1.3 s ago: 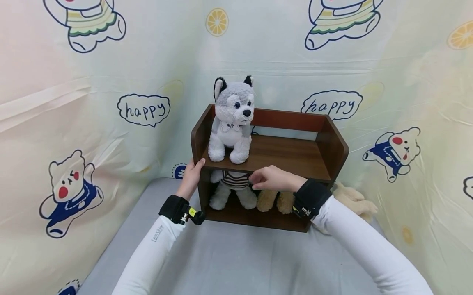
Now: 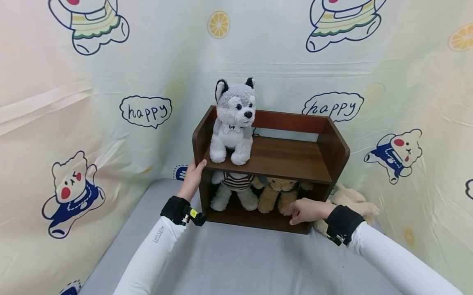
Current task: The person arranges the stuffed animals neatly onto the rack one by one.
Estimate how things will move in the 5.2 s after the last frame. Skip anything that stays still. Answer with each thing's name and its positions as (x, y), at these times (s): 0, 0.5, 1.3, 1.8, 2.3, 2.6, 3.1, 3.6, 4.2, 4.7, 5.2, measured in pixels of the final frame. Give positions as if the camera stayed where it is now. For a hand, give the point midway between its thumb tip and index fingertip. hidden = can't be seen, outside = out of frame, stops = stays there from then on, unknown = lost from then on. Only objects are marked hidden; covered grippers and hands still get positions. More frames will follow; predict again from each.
right hand: (282, 221) (294, 225) (307, 227) (313, 225) (321, 222) (326, 219) (330, 215) (328, 212) (333, 209) stops

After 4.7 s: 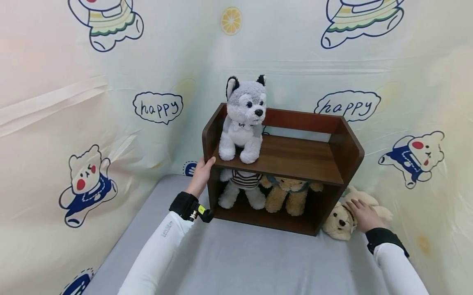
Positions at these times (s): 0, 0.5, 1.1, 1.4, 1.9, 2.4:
cream plush puppy: (357, 213) (357, 213) (355, 215) (355, 221) (355, 228) (356, 231)
right hand: (346, 212) (345, 212) (338, 221) (335, 226) (335, 228) (339, 231)

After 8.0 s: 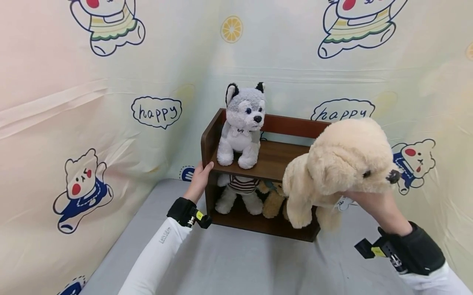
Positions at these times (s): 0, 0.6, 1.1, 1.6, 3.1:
cream plush puppy: (336, 170) (333, 152) (328, 141) (321, 135) hidden
right hand: (332, 170) (327, 148) (322, 135) (315, 128) unknown

